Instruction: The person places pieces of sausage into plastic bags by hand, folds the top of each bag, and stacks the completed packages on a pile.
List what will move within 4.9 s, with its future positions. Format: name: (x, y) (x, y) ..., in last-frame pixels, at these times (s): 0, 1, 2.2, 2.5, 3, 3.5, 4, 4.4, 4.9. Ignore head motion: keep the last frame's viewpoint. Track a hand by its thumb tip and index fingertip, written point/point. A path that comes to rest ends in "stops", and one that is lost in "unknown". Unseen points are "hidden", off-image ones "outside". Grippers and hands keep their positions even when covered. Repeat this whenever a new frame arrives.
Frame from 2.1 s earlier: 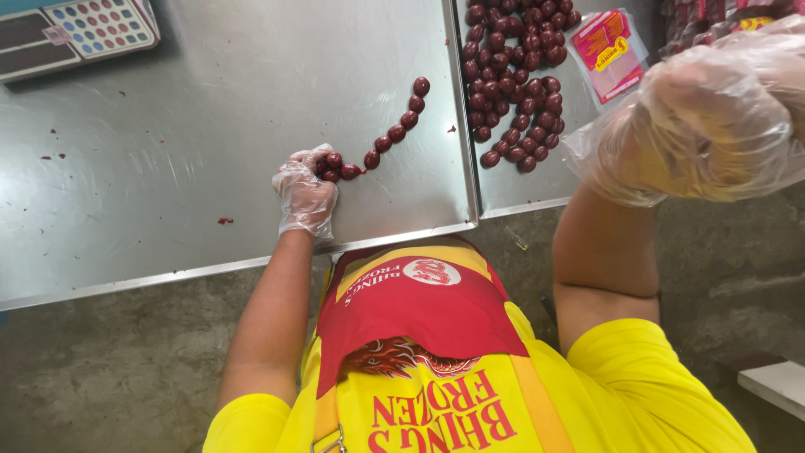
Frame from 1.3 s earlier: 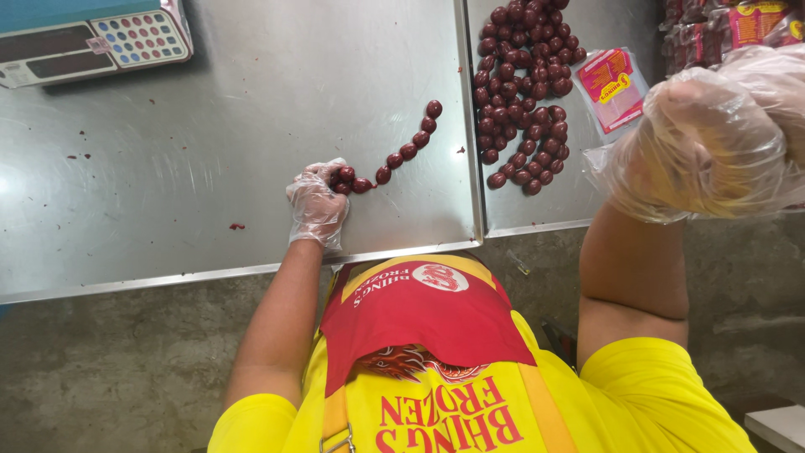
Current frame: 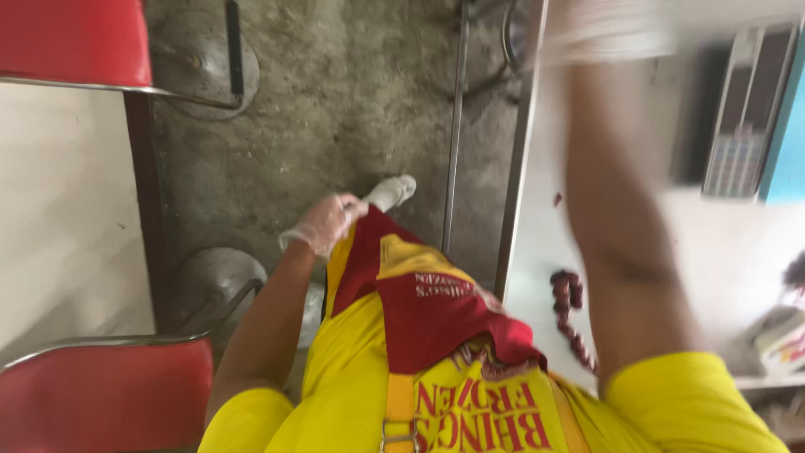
string of dark red sausages: (567, 315) (567, 315) outside outside outside outside stops
pink and yellow printed plastic bag: (526, 196) (526, 196) (526, 196) (526, 196) (474, 172) (479, 176) (361, 34) outside outside
left hand: (362, 205)/(361, 209) outside outside outside (276, 11)/(291, 2) (293, 30)/(308, 26) (343, 39)/(363, 60) outside outside
right hand: (527, 80)/(532, 64) (403, 7)/(405, 12) (214, 15)/outside (296, 80)/(329, 78) (450, 178)/(460, 185) (475, 192)/(474, 192) (378, 90)/(375, 65) (252, 15)/(249, 21) outside

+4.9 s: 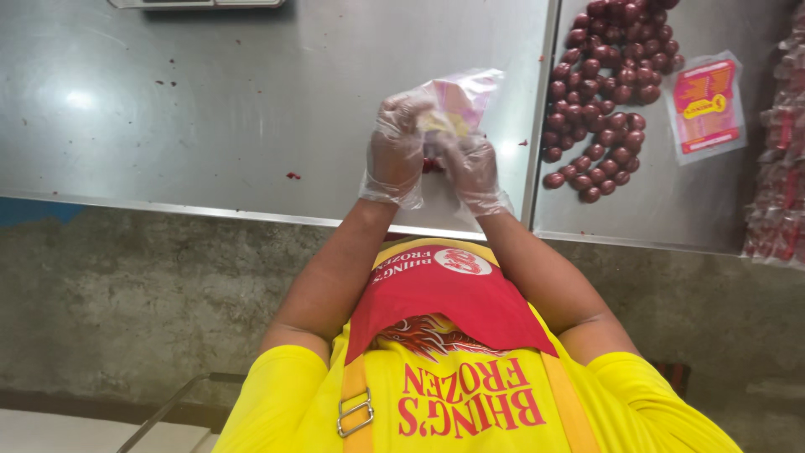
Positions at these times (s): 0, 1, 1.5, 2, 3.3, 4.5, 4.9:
string of dark red sausages: (431, 164) (431, 164) (444, 160) (436, 164) (440, 156) (445, 133) (443, 136)
pink and yellow printed plastic bag: (455, 107) (447, 174) (448, 119) (431, 118) (437, 119) (444, 126) (442, 130)
left hand: (422, 126)/(432, 105) (425, 176)/(424, 183) (427, 147)/(422, 134) (415, 122)/(408, 131) (437, 184)/(431, 141) (419, 146)/(428, 139) (433, 161)/(431, 154)
right hand: (443, 139)/(450, 157) (454, 180)/(465, 187) (461, 149)/(454, 143) (451, 172)/(451, 152) (452, 173)/(447, 135) (466, 160)/(465, 149) (444, 170)/(457, 166)

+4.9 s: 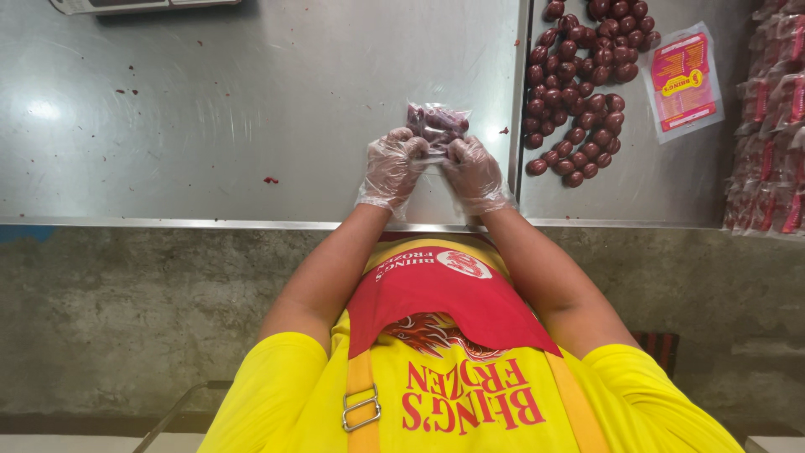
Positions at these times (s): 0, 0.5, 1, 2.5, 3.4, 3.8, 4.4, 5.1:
string of dark red sausages: (436, 128) (439, 129) (443, 160) (443, 198) hidden hidden hidden hidden
pink and yellow printed plastic bag: (436, 130) (439, 130) (445, 159) (443, 195) (599, 174) (726, 150) outside hidden
left hand: (428, 155)/(425, 149) (426, 159)/(424, 149) (414, 150)/(427, 151) (427, 175)/(416, 175) (594, 177)/(587, 136) (573, 145)/(560, 135) (440, 111)/(428, 109) (530, 108)/(520, 107)
right hand: (439, 163)/(452, 158) (461, 159)/(461, 156) (467, 159)/(470, 150) (465, 193)/(459, 172) (610, 174)/(587, 163) (747, 158)/(733, 142) outside outside

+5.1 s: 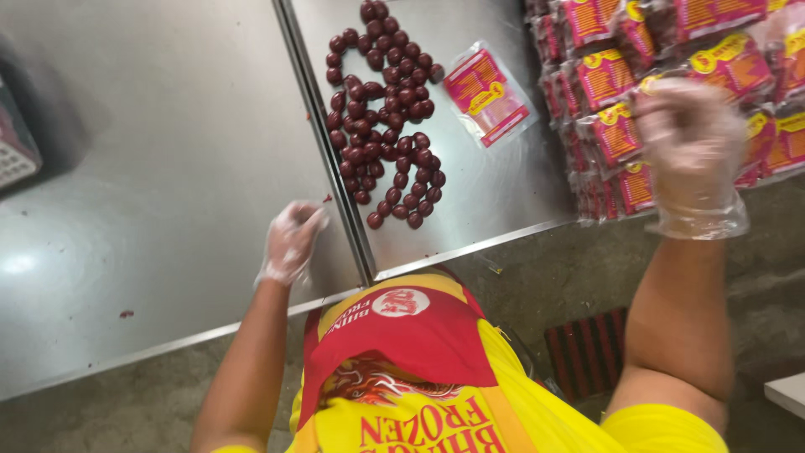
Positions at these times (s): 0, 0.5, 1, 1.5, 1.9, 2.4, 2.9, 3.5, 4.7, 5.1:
string of dark red sausages: (405, 180) (398, 196) (352, 194) (220, 248) (255, 270) (248, 265) (226, 260) (257, 245) (150, 332) (150, 332)
pink and yellow printed plastic bag: (485, 96) (485, 96) (485, 96) (485, 96) (485, 96) (485, 96) (485, 96) (465, 87) (270, 209) (242, 220)
left hand: (323, 214)/(321, 212) (395, 165)/(407, 136) (344, 200)/(337, 196) (262, 261)/(266, 258) (249, 262)/(221, 254) (254, 277)/(247, 253) (252, 242)/(213, 230) (233, 240)/(197, 242) (237, 243)/(233, 238) (206, 242)/(225, 252)
right hand: (656, 141)/(661, 111) (444, 346)/(458, 303) (401, 342)/(392, 305) (324, 285)/(318, 264) (277, 258)/(274, 216) (288, 236)/(271, 226) (273, 276)/(263, 253) (450, 111)/(466, 92) (279, 214)/(289, 225) (237, 249)/(237, 216)

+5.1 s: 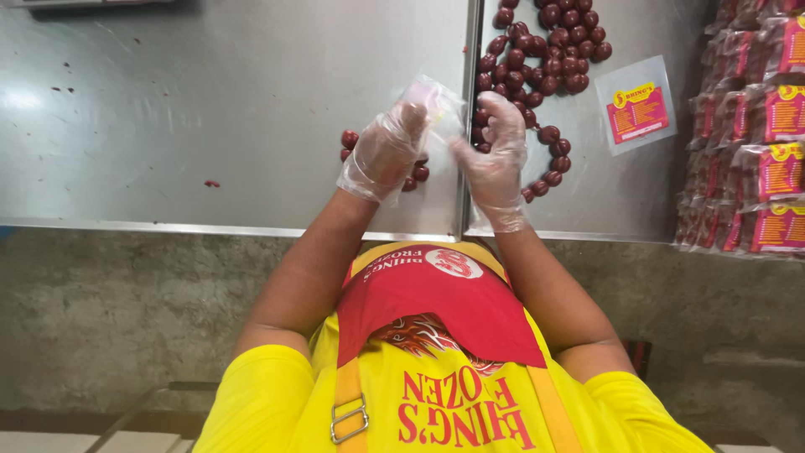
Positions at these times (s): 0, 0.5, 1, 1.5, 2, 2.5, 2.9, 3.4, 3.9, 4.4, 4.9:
string of dark red sausages: (384, 160) (384, 160) (384, 160) (384, 160) (419, 195) (416, 189) (406, 185) (386, 173) (388, 167) (403, 155) (441, 130)
pink and yellow printed plastic bag: (430, 111) (436, 122) (422, 200) (400, 144) (422, 131) (416, 145) (415, 137) (397, 139) (395, 138) (409, 147) (418, 139)
left hand: (417, 115)/(419, 135) (415, 134)/(407, 111) (401, 199)/(400, 196) (389, 172)/(379, 169) (411, 156)/(395, 138) (408, 171)/(401, 157) (408, 176)/(401, 157) (403, 168)/(391, 161) (397, 182)/(391, 156) (413, 197)/(419, 165) (421, 180)/(421, 149)
right hand: (456, 136)/(486, 103) (461, 137)/(457, 141) (441, 202)/(443, 208) (413, 148)/(427, 149) (445, 170)/(446, 160) (433, 183)/(432, 171) (426, 163)/(437, 166) (405, 175)/(427, 170) (412, 156)/(432, 160) (428, 199)/(421, 164) (432, 180)/(425, 151)

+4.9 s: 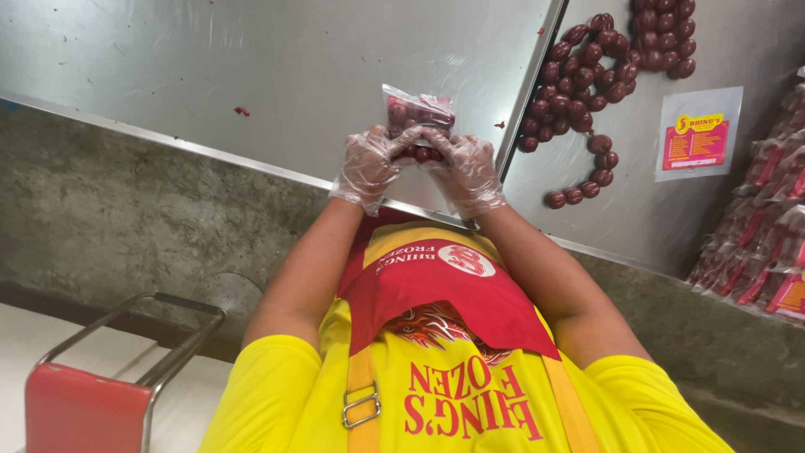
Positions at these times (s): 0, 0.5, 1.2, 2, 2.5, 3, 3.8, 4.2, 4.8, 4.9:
string of dark red sausages: (419, 131) (441, 121) (419, 113) (386, 102) (404, 111) (408, 110) (393, 134) (386, 145) hidden hidden
pink and yellow printed plastic bag: (419, 117) (423, 113) (428, 116) (400, 117) (413, 121) (416, 120) (400, 135) (392, 150) (399, 130) (398, 125)
left hand: (414, 162)/(420, 130) (403, 145)/(419, 125) (402, 147)/(404, 136) (366, 93)/(383, 90) (403, 131)/(409, 105) (401, 139)/(416, 112) (385, 142)/(381, 130) (388, 119)/(376, 118) (391, 143)/(403, 118) (383, 144)/(395, 114)
right hand: (424, 166)/(423, 133) (436, 148)/(427, 131) (430, 159)/(440, 156) (429, 122)/(428, 117) (453, 130)/(476, 101) (409, 137)/(422, 118) (409, 147)/(417, 142) (409, 150)/(408, 135) (396, 141)/(406, 106) (397, 141)/(409, 110)

